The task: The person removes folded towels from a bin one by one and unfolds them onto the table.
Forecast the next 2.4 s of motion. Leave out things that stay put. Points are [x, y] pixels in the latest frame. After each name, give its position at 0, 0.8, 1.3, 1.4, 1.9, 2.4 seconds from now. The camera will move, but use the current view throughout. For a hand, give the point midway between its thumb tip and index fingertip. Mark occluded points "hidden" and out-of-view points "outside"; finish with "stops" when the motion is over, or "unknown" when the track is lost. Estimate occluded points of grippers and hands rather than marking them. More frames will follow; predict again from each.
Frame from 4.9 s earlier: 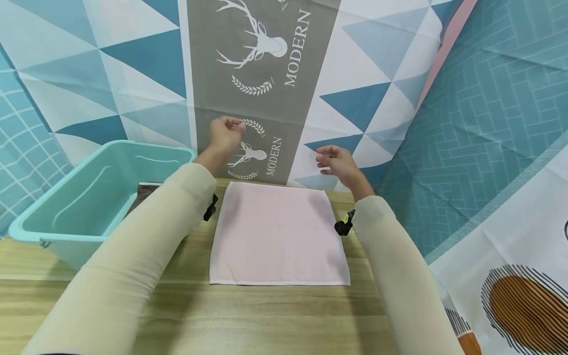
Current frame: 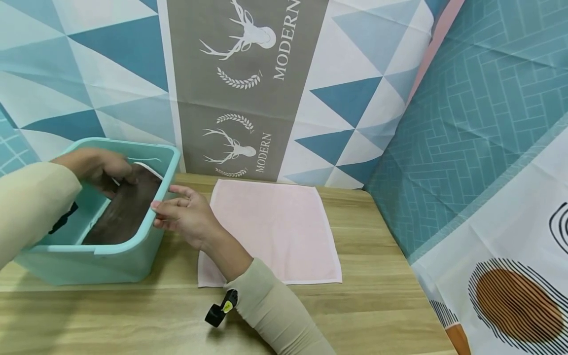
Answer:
brown towel with green stripes and panda: [124, 209] [119, 191] [109, 177] [106, 172] [100, 137] hidden
left hand: [126, 184] [112, 149] [95, 122] [92, 116] [84, 80] unknown

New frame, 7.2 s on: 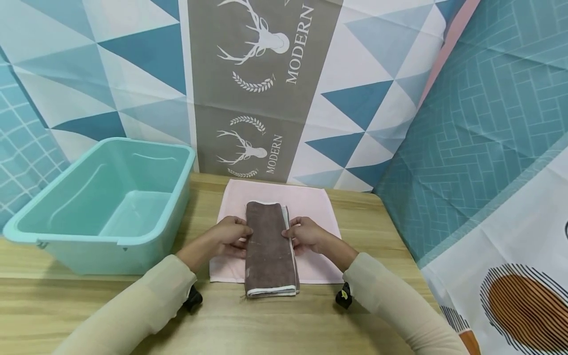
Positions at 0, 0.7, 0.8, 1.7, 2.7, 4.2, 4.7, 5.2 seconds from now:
brown towel with green stripes and panda: [270, 248] [295, 255] [303, 257] [364, 264] [374, 270] [373, 269] [375, 273] [356, 272]
left hand: [245, 231] [272, 235] [279, 237] [340, 252] [346, 249] [392, 285] [363, 273] [313, 288]
right hand: [279, 233] [302, 238] [309, 238] [373, 245] [380, 254] stops

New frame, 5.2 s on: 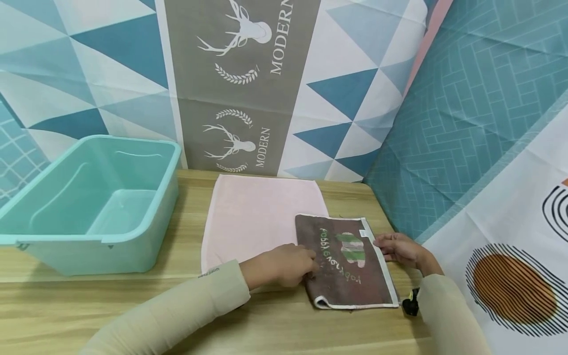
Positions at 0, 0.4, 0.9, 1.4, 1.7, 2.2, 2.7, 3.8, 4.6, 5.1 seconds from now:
brown towel with green stripes and panda: [346, 261] [346, 261] [346, 261] [345, 261] [345, 261] [346, 261] [345, 262] [343, 260] [317, 260] [298, 263]
left hand: [303, 279] [325, 278] [371, 273] [384, 278] [384, 275] [381, 271] [371, 263] [301, 263] [246, 265] [211, 271]

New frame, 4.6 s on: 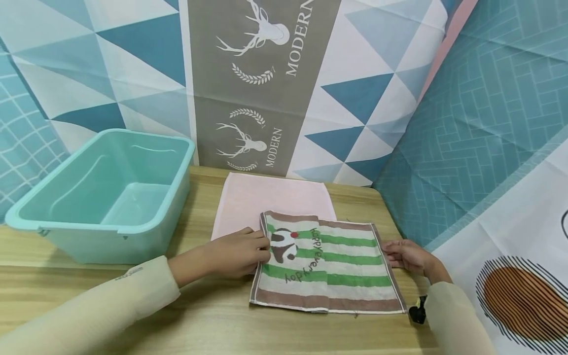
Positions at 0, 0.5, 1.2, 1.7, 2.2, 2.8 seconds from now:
brown towel with green stripes and panda: [325, 262] [306, 264] [298, 263] stops
left hand: [255, 264] [221, 267] [204, 270] [219, 230] [221, 222] [211, 224]
right hand: [380, 251] [380, 251] [378, 251] [370, 240] [368, 231] [369, 233]

